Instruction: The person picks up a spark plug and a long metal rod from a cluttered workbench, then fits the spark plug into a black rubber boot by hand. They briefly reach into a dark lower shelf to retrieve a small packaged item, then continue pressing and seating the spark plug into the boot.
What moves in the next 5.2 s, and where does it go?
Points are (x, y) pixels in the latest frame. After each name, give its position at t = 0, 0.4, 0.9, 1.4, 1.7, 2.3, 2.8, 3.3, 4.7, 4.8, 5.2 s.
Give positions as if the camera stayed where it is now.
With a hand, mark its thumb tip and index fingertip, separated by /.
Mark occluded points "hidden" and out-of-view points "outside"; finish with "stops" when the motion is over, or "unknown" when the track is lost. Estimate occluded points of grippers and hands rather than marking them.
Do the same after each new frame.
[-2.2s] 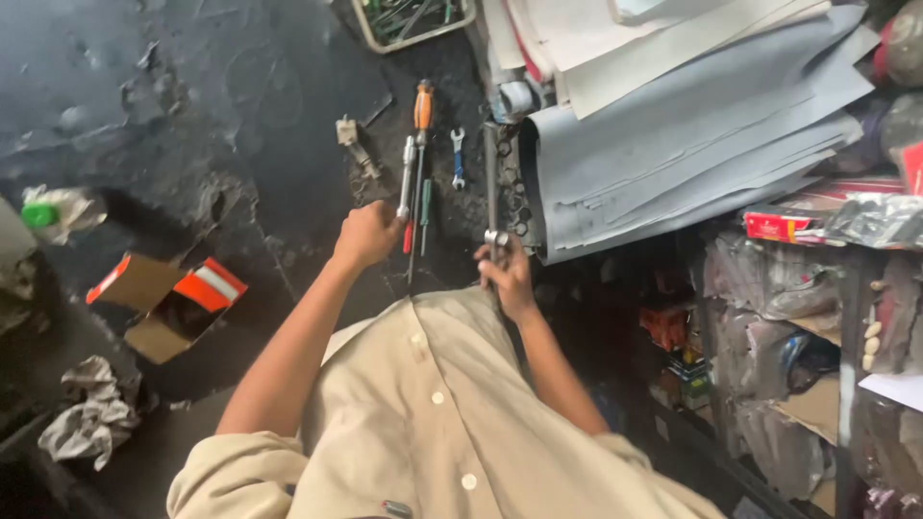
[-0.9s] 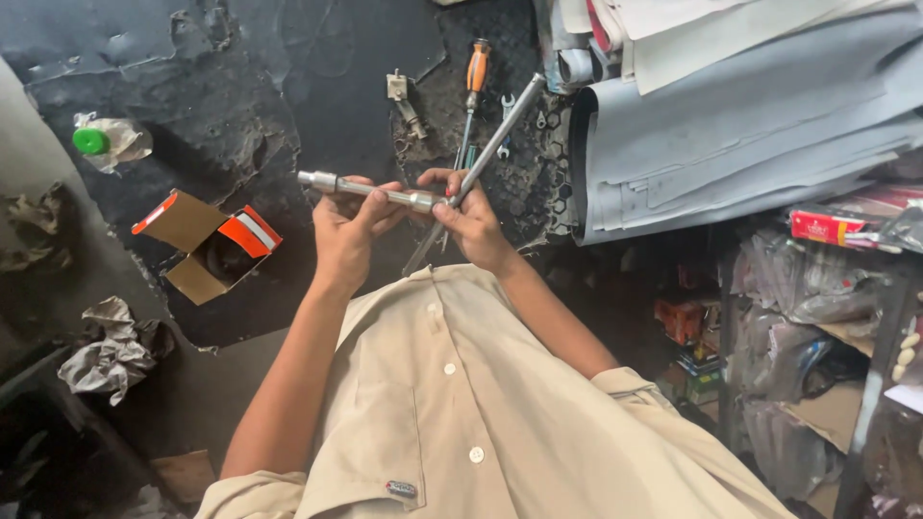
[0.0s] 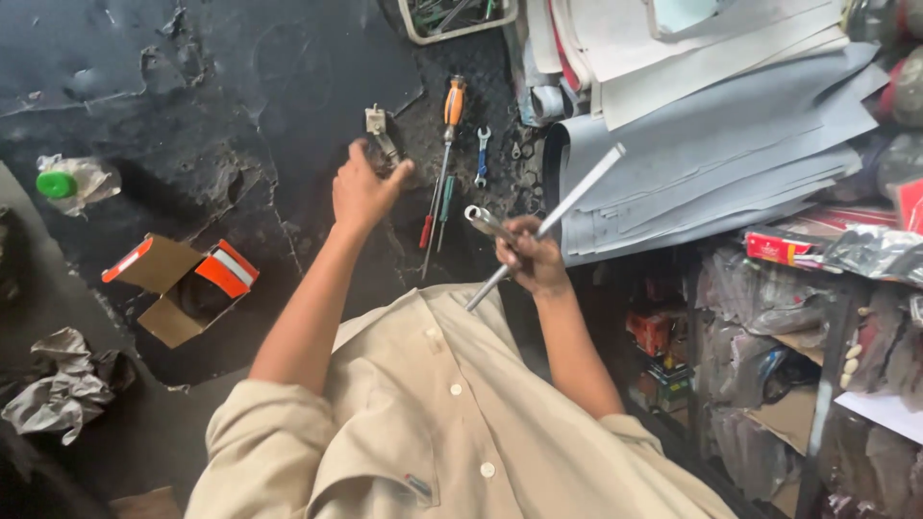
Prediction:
long steel sliding T-handle bar: (547, 226) (554, 242) (572, 248) (552, 293) (542, 284) (536, 254) (466, 325) (504, 239) (452, 298) (463, 298) (498, 313)
chrome socket extension: (493, 228) (498, 221) (483, 250) (434, 281) (421, 285) (419, 274) (396, 266) (388, 242) (395, 252) (389, 251) (405, 258)
grey cylindrical metal part: (387, 147) (392, 152) (400, 290) (334, 280) (330, 288) (334, 292) (323, 267) (276, 232) (336, 243) (331, 240) (305, 246)
small square metal bracket: (375, 120) (388, 127) (411, 260) (342, 249) (337, 265) (337, 270) (323, 239) (273, 205) (341, 222) (337, 218) (299, 210)
left hand: (416, 168)/(374, 148) (400, 163)/(375, 143) (409, 282)/(412, 262) (357, 265)/(345, 246) (348, 271)/(325, 249) (349, 275)/(321, 247) (331, 250)/(321, 220) (284, 217)/(292, 199) (342, 231)/(351, 226) (330, 231)/(341, 219) (290, 225)/(316, 213)
right hand: (522, 241)/(515, 226) (526, 255)/(519, 229) (524, 277)/(510, 254) (472, 307)/(468, 282) (460, 311)/(457, 287) (463, 297)/(453, 282) (461, 298)/(427, 294) (434, 272)/(415, 245) (444, 279)/(408, 278) (436, 272)/(410, 256) (448, 282)/(433, 260)

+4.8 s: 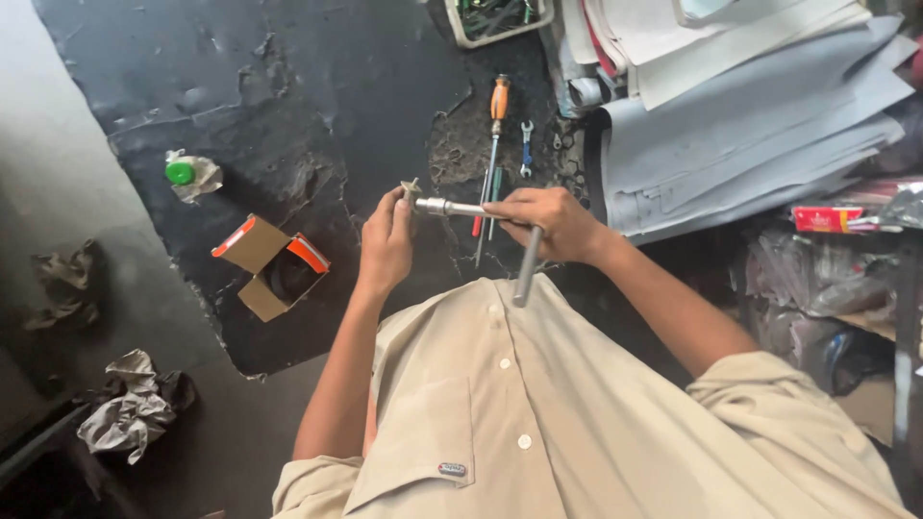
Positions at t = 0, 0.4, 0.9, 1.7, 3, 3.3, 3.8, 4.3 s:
long steel sliding T-handle bar: (532, 248) (567, 257) (534, 182) (542, 152) (522, 192) (525, 182) (503, 228) (523, 178)
chrome socket extension: (463, 209) (478, 213) (451, 198) (446, 197) (444, 215) (441, 210) (445, 185) (447, 202)
grey cylindrical metal part: (405, 211) (383, 217) (371, 221) (377, 206) (373, 235) (371, 225) (380, 221) (374, 214)
small square metal bracket: (410, 190) (377, 185) (369, 194) (377, 182) (373, 211) (373, 201) (376, 193) (377, 190)
left hand: (406, 200)/(411, 194) (370, 197)/(391, 189) (373, 210)/(357, 178) (380, 198)/(377, 174) (375, 225)/(365, 198) (373, 217)/(363, 190) (370, 199)/(388, 195) (370, 205)/(370, 180)
right hand: (505, 228)/(482, 211) (518, 234)/(504, 213) (503, 198)/(482, 196) (489, 208)/(473, 193) (495, 207)/(475, 210) (493, 209)/(472, 211) (485, 213)/(465, 194) (493, 199)/(476, 198)

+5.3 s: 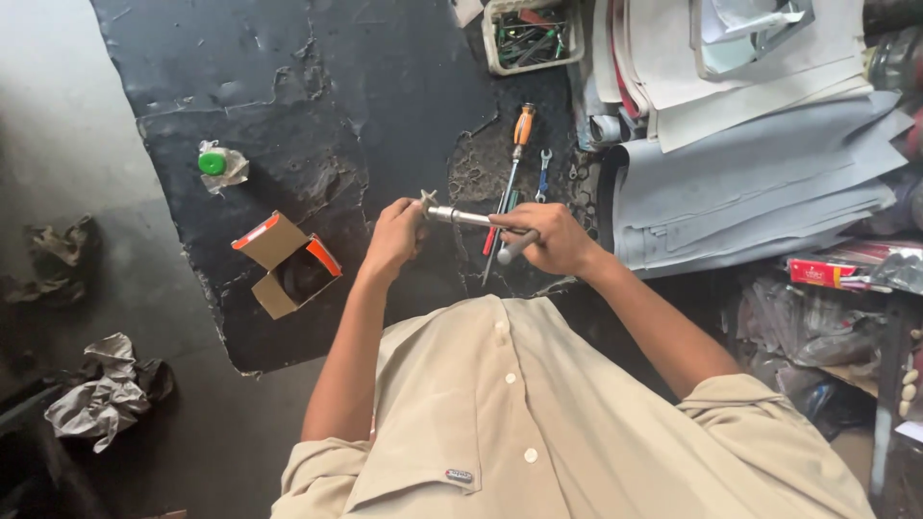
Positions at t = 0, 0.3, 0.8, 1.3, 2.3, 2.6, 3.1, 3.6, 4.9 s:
long steel sliding T-handle bar: (519, 244) (530, 215) (547, 195) (501, 249) (524, 191) (523, 194) (498, 233) (482, 204) (479, 192)
chrome socket extension: (470, 218) (489, 212) (473, 208) (456, 210) (456, 200) (454, 202) (450, 200) (432, 190) (431, 200)
grey cylindrical metal part: (421, 222) (401, 213) (409, 208) (407, 224) (392, 201) (392, 203) (388, 215) (395, 248) (445, 254)
small square metal bracket: (427, 202) (403, 186) (416, 187) (411, 202) (395, 179) (396, 182) (388, 195) (394, 215) (435, 217)
small blue spanner: (544, 176) (544, 176) (544, 176) (544, 176) (544, 176) (544, 176) (544, 176) (544, 176) (490, 211)
left hand: (414, 202)/(428, 212) (394, 193)/(410, 190) (407, 198)/(408, 175) (402, 196)/(413, 210) (390, 188)/(389, 168) (393, 193)/(393, 172) (383, 196)/(395, 206) (379, 219)/(411, 215) (426, 226)/(450, 216)
right hand: (506, 240)/(489, 218) (521, 231)/(512, 212) (517, 208)/(498, 205) (508, 228)/(471, 211) (498, 202)/(480, 198) (500, 201)/(481, 200) (490, 224)/(467, 208) (468, 193)/(460, 201) (493, 225)/(487, 204)

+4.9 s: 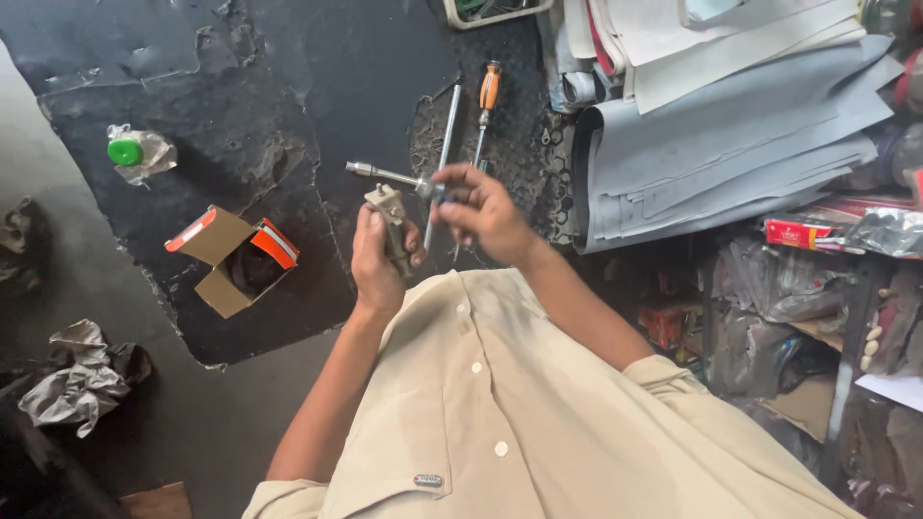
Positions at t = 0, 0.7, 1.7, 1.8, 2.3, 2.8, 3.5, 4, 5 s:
grey cylindrical metal part: (397, 242) (393, 241) (401, 269) (405, 272) (391, 247) (377, 222) (373, 214) (366, 218) (399, 223)
small square metal bracket: (384, 202) (381, 201) hidden hidden hidden (366, 197) (373, 185) (368, 187) (399, 192)
small blue spanner: (440, 195) (423, 219) (433, 238) (428, 250) (403, 237) (380, 225) (411, 207) (437, 194) (438, 208)
left hand: (373, 213)/(400, 199) (370, 214)/(395, 206) (402, 241)/(415, 262) (408, 246)/(414, 268) (402, 217)/(409, 235) (354, 204)/(369, 204) (348, 189)/(376, 200) (350, 193)/(377, 191) (372, 192)/(410, 197)
right hand: (448, 207)/(441, 184) (414, 232)/(411, 214) (434, 254)/(412, 256) (434, 251)/(415, 261) (394, 246)/(395, 242) (369, 248)/(361, 218) (438, 235)/(408, 215) (442, 203)/(441, 190) (439, 228)/(437, 235)

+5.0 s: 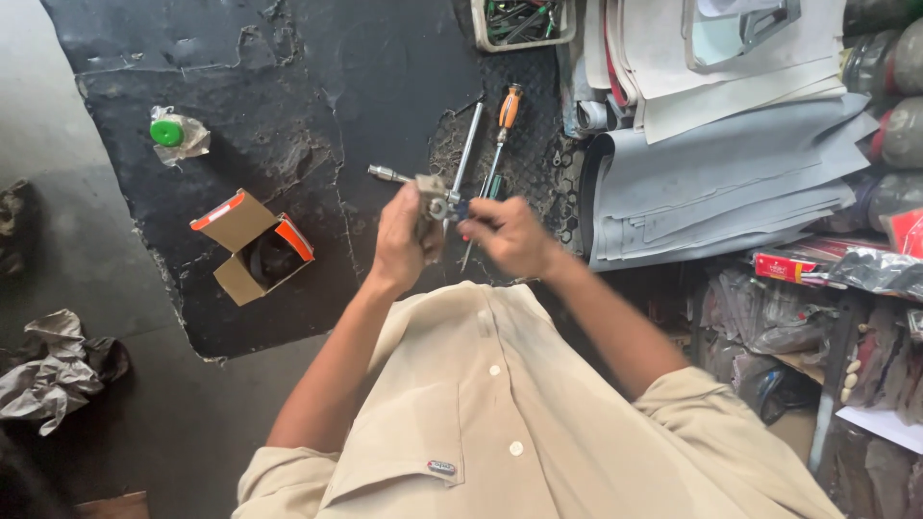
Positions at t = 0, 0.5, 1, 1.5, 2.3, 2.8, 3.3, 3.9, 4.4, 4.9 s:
small square metal bracket: (430, 189) (428, 198) (435, 198) (428, 185) (416, 184) (408, 183) (410, 182) (435, 193) (431, 188) (429, 188)
small blue spanner: (461, 211) (443, 215) (478, 215) (461, 224) (460, 222) (459, 221) (456, 219) (465, 211) (474, 208) (466, 216)
left hand: (405, 187)/(439, 195) (413, 195)/(423, 222) (416, 186)/(438, 205) (411, 186)/(440, 198) (427, 211)/(428, 233) (388, 188)/(417, 201) (390, 189)/(422, 191) (417, 195)/(439, 206) (416, 195)/(434, 211) (420, 199)/(431, 200)
right hand: (465, 227)/(462, 234) (459, 219)/(464, 210) (490, 228)/(486, 208) (454, 234)/(442, 240) (464, 240)/(464, 232) (458, 233)/(441, 225) (450, 220)/(437, 239) (477, 211)/(466, 196) (446, 208)/(450, 213) (444, 213)/(444, 197)

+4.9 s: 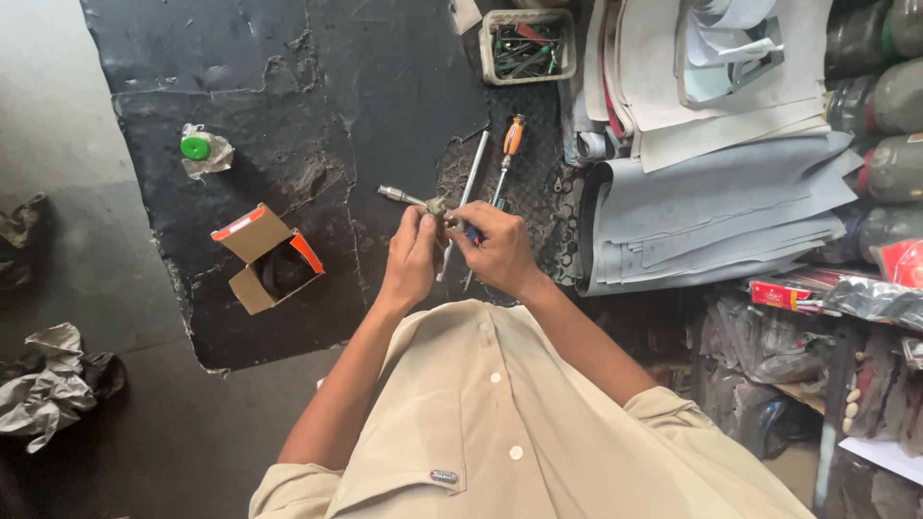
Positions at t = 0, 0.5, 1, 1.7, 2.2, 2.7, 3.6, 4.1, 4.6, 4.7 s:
grey cylindrical metal part: (437, 234) (436, 234) (416, 236) (382, 228) (387, 212) (389, 205) (363, 206) (364, 208) (369, 207) (372, 211)
small square metal bracket: (436, 208) (437, 208) (415, 193) (437, 164) (451, 146) (451, 146) (455, 142) (456, 140) (455, 131) (455, 131)
small blue spanner: (472, 232) (472, 232) (474, 191) (453, 129) (437, 169) (415, 174) (455, 154) (478, 147) (477, 157) (458, 175)
left hand: (428, 216)/(437, 218) (425, 215)/(439, 221) (409, 209)/(427, 214) (398, 214)/(395, 212) (374, 189)/(396, 190) (382, 177)/(397, 187) (350, 183)/(365, 181) (354, 188)/(361, 190) (360, 195)/(372, 194) (365, 204)/(370, 193)
right hand: (450, 229)/(451, 214) (451, 229)/(451, 216) (456, 192)/(446, 187) (438, 127)/(442, 124) (414, 174)/(416, 166) (400, 176)/(405, 167) (433, 151)/(453, 153) (461, 144)/(462, 142) (465, 157)/(466, 153) (450, 177)/(454, 167)

